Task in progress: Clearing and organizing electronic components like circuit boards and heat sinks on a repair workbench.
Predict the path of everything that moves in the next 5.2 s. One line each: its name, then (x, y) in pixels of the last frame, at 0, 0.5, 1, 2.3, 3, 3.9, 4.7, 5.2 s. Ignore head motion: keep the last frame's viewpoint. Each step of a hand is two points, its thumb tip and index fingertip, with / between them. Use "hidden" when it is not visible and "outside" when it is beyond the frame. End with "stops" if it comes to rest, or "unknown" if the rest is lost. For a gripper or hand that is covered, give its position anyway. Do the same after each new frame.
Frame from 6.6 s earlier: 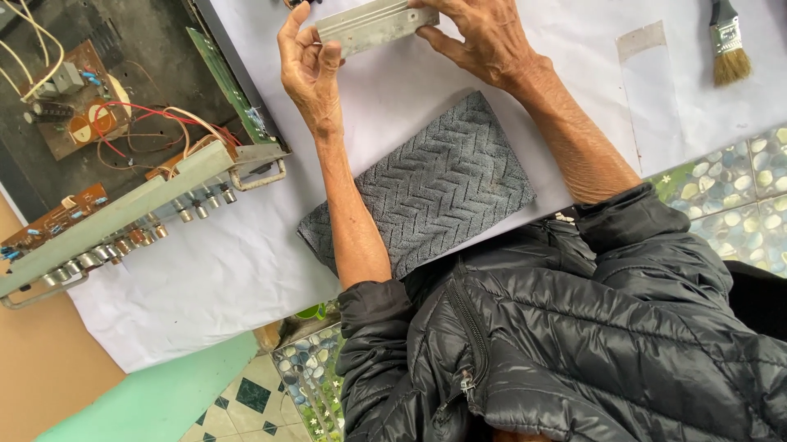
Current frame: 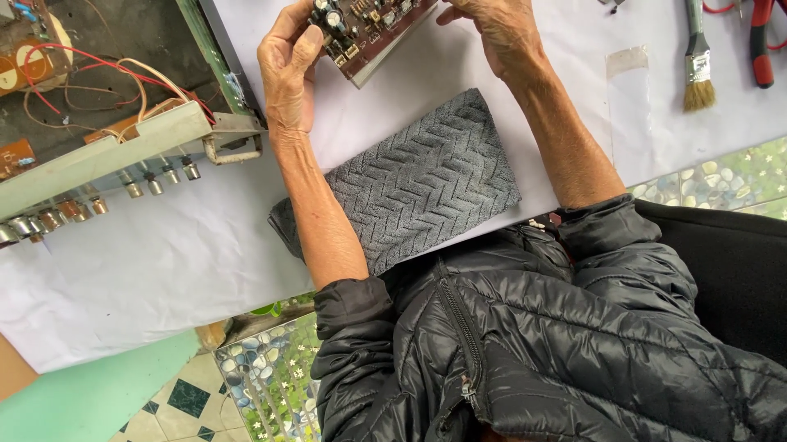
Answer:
finned aluminum heat sink: (391, 52) (389, 40) (384, 42) outside outside outside stops
brown rectangular circuit board: (371, 22) (373, 9) (374, 15) outside outside outside stops
left hand: (316, 33)/outside (321, 38)/outside (321, 44)/(326, 4) (312, 14)/outside (310, 15)/outside (309, 6)/outside (320, 7)/outside (317, 3)/outside

